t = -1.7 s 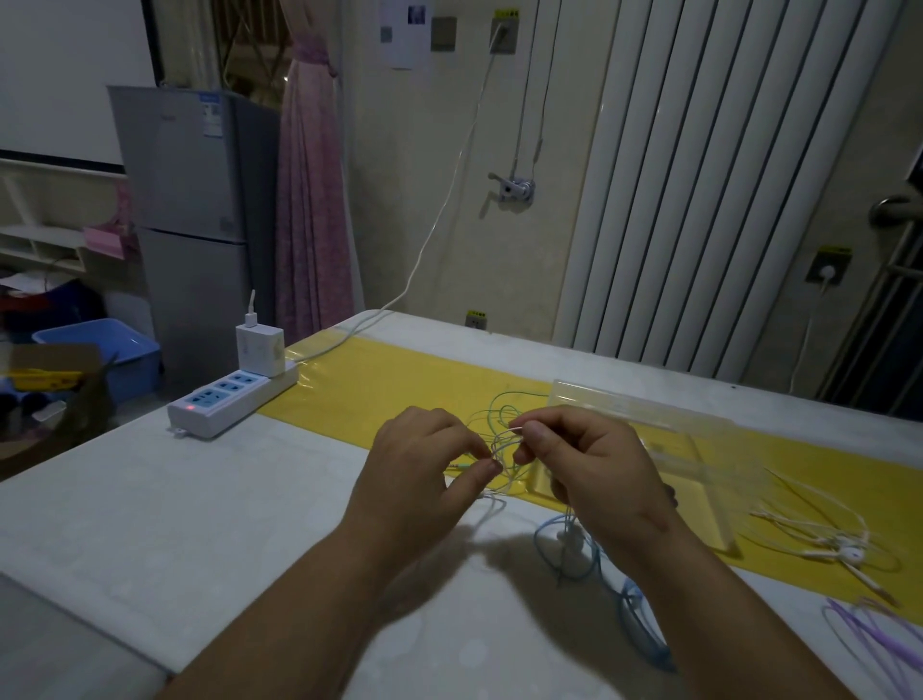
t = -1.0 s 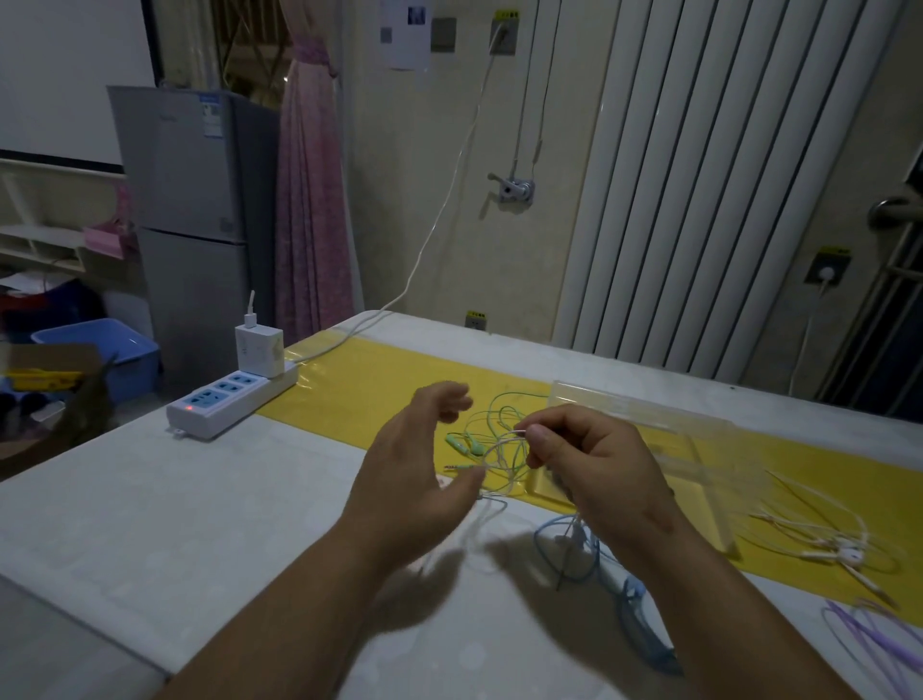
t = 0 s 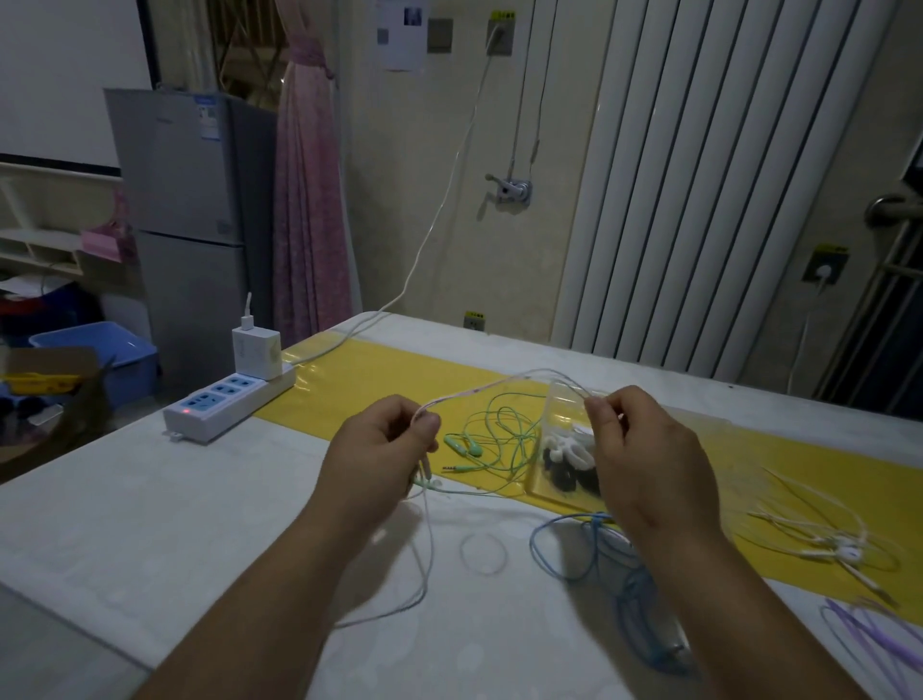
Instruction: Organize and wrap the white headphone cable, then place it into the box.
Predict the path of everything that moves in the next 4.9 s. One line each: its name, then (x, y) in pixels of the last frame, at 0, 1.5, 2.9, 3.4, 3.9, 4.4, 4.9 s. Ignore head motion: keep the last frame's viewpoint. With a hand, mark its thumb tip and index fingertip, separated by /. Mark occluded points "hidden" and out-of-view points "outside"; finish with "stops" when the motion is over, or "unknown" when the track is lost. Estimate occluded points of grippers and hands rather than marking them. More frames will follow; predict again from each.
white earphones: (469, 393) (466, 455) (463, 443) (463, 430) (462, 413) (457, 449) (499, 490)
left hand: (439, 414)/(434, 437) (459, 454)/(448, 445) (373, 373)/(388, 397) (371, 371)/(382, 398) (373, 356)/(404, 338) (369, 357)/(417, 350) (468, 399)/(458, 448)
right hand: (596, 392)/(601, 425) (538, 416)/(530, 447) (520, 434)/(531, 479) (539, 438)/(548, 475) (539, 438)/(539, 475) (507, 454)/(508, 487) (516, 428)/(514, 425)

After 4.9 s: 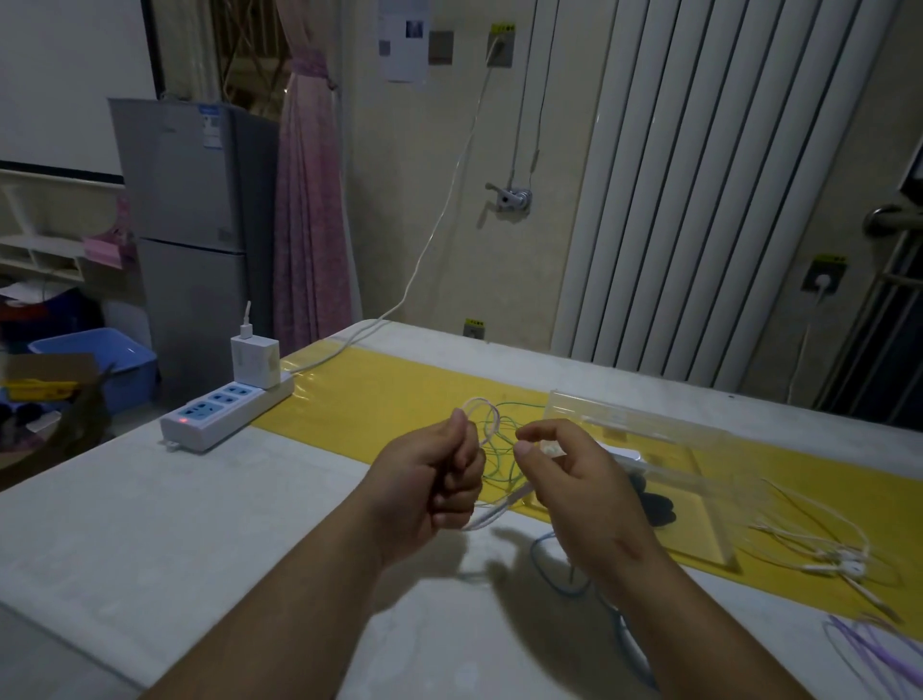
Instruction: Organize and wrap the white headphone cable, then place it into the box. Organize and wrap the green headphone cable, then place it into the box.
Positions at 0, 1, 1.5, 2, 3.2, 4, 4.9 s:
white earphones: (498, 502) (518, 452) (529, 456) (532, 543) (610, 601) (594, 588) (560, 591)
green earphones: (500, 450) (500, 450) (500, 450) (500, 450) (500, 450) (500, 450) (466, 465)
blue earphones: (588, 589) (588, 589) (588, 589) (588, 589) (652, 569) (659, 614) (688, 596)
left hand: (467, 410)/(456, 459) (479, 438)/(477, 430) (483, 455)/(490, 450) (508, 507)/(532, 513) (596, 540)/(606, 547) (516, 472)/(527, 465) (438, 481)/(443, 485)
right hand: (515, 439)/(513, 436) (568, 406)/(574, 459) (563, 424)/(549, 425) (548, 554)/(550, 579) (626, 592)/(611, 596) (592, 484)/(581, 494) (512, 464)/(487, 441)

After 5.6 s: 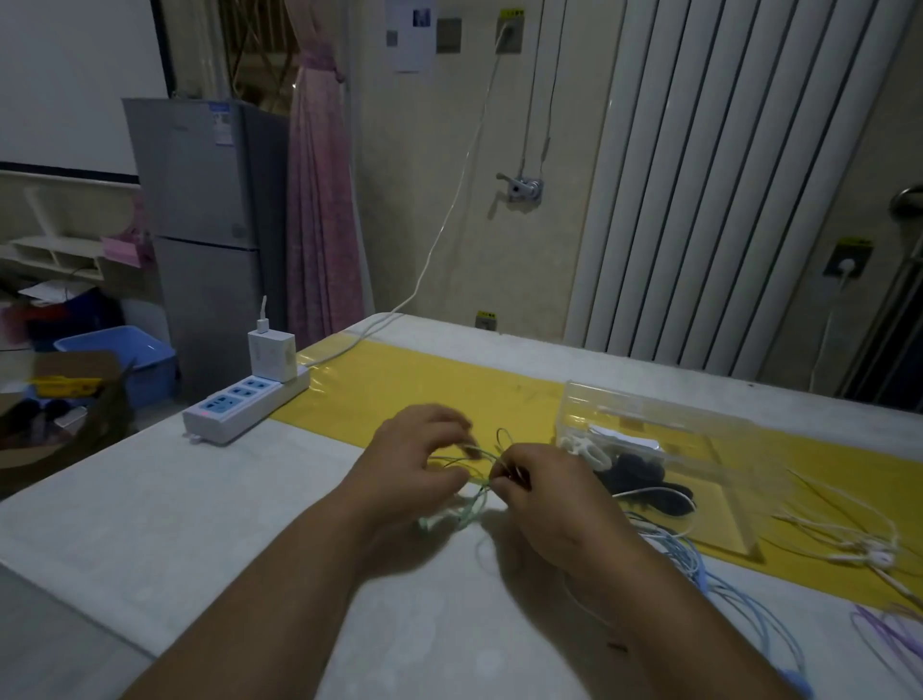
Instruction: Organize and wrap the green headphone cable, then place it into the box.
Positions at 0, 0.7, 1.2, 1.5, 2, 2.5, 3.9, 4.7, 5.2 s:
green earphones: (469, 481) (431, 494) (473, 465) (480, 468) (482, 456) (477, 454) (484, 465) (452, 436) (465, 437)
left hand: (462, 470)/(481, 446) (407, 410)/(395, 398) (410, 376)/(405, 407) (403, 378)/(417, 417) (397, 378)/(411, 396) (382, 408)/(391, 379) (471, 410)/(481, 395) (360, 369)/(379, 373) (425, 441)/(446, 363)
right hand: (494, 470)/(490, 478) (447, 479)/(452, 458) (538, 396)/(524, 409) (562, 385)/(548, 404) (539, 414)/(529, 414) (547, 394)/(541, 414) (508, 408)/(513, 435) (543, 395)/(545, 412) (529, 399)/(525, 418)

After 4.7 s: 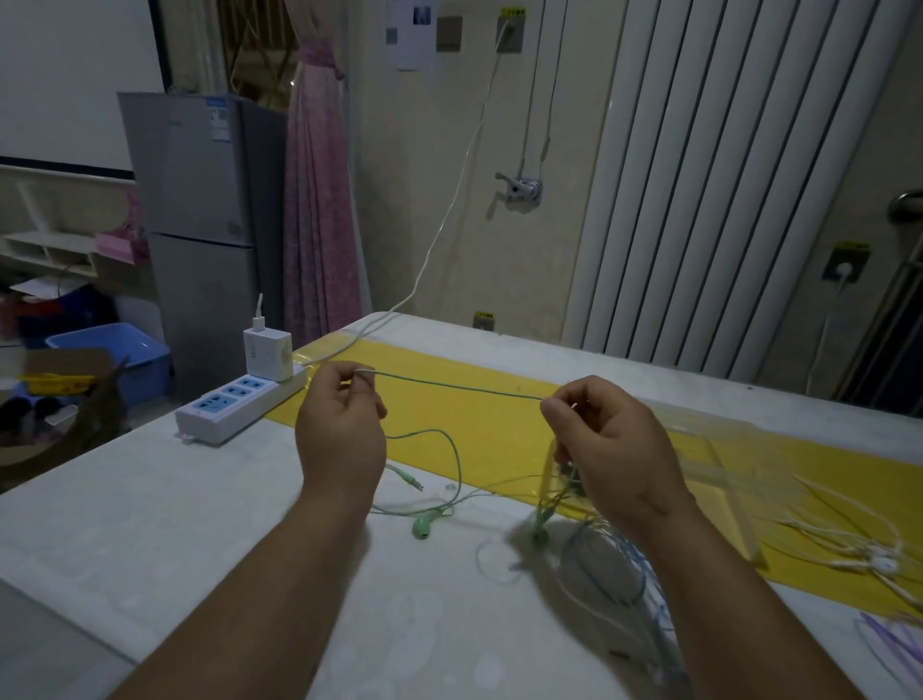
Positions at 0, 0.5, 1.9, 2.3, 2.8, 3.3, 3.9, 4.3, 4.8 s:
green earphones: (454, 440) (468, 442) (469, 444) (470, 402) (467, 398) (481, 488) (469, 435) (445, 427) (456, 457)
left hand: (359, 370)/(378, 373) (425, 444)/(447, 364) (410, 376)/(414, 397) (361, 366)/(377, 382) (329, 366)/(355, 378) (421, 382)/(410, 406) (449, 400)/(455, 418) (385, 372)/(397, 389) (395, 392)/(415, 367)
right hand: (546, 397)/(548, 415) (532, 401)/(528, 421) (540, 433)/(527, 409) (542, 403)/(543, 435) (595, 398)/(576, 417) (538, 411)/(522, 430) (523, 415)/(509, 423) (516, 442)/(507, 485) (528, 418)/(516, 436)

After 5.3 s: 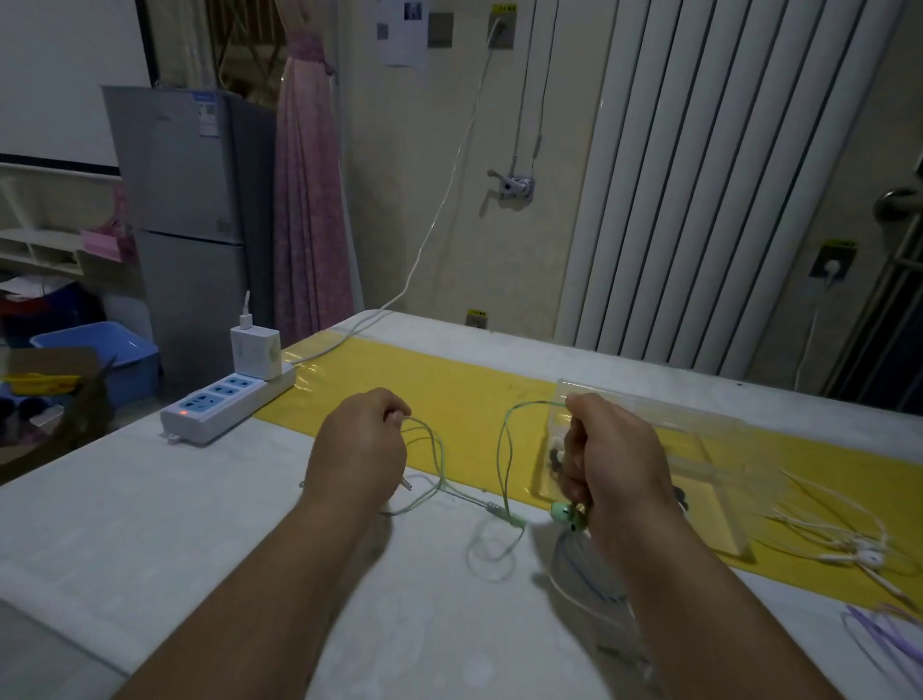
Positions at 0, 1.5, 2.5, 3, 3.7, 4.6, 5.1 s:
green earphones: (483, 483) (477, 454) (465, 433) (467, 420) (467, 451) (484, 428) (466, 440)
left hand: (391, 404)/(409, 402) (452, 429)/(440, 418) (409, 392)/(425, 385) (389, 384)/(409, 384) (427, 463)/(451, 403) (457, 417)/(452, 426) (366, 405)/(374, 391)
right hand: (571, 405)/(586, 434) (504, 433)/(491, 444) (519, 409)/(504, 429) (542, 399)/(531, 421) (522, 413)/(516, 431) (515, 411)/(508, 431) (534, 404)/(526, 420)

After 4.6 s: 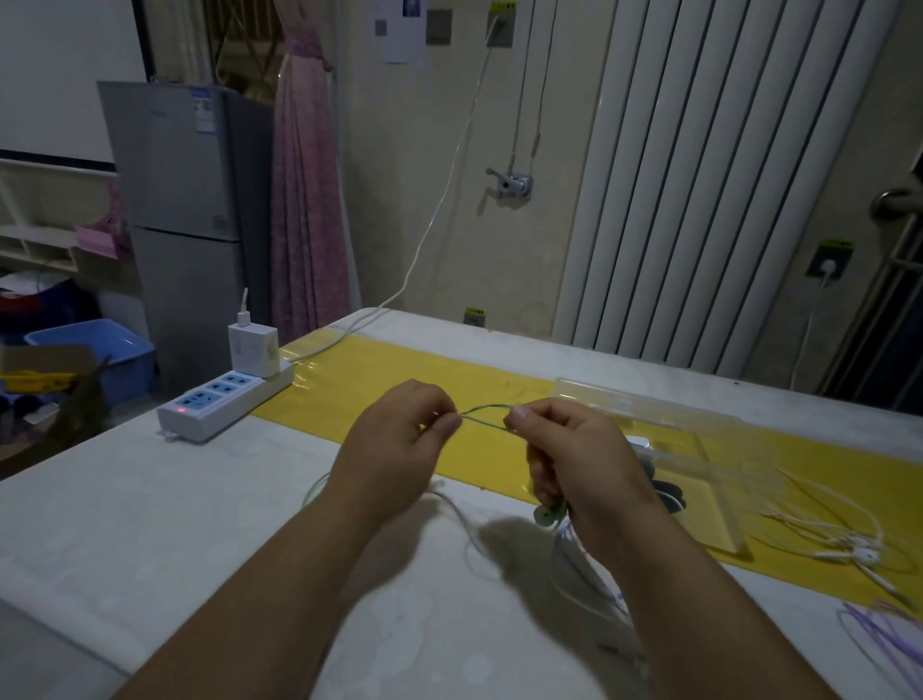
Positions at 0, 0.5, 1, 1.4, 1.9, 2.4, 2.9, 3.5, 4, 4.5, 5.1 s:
green earphones: (483, 426) (465, 438) (482, 455) (482, 456) (475, 453) (460, 484) (476, 492) (442, 416) (469, 441) (486, 433) (454, 438)
left hand: (456, 415)/(451, 424) (365, 403)/(372, 389) (479, 435)/(478, 424) (478, 441)/(478, 425) (446, 398)/(436, 414) (353, 357)/(355, 375) (500, 462)/(499, 450) (368, 362)/(379, 377) (431, 469)/(458, 370) (468, 427)/(473, 428) (351, 374)/(362, 380)
right hand: (513, 409)/(507, 429) (533, 402)/(524, 418) (507, 416)/(498, 432) (507, 416)/(498, 430) (515, 407)/(507, 432) (510, 423)/(505, 455) (505, 410)/(495, 433) (516, 415)/(527, 438) (523, 414)/(528, 437) (506, 416)/(511, 440) (526, 415)/(539, 450)

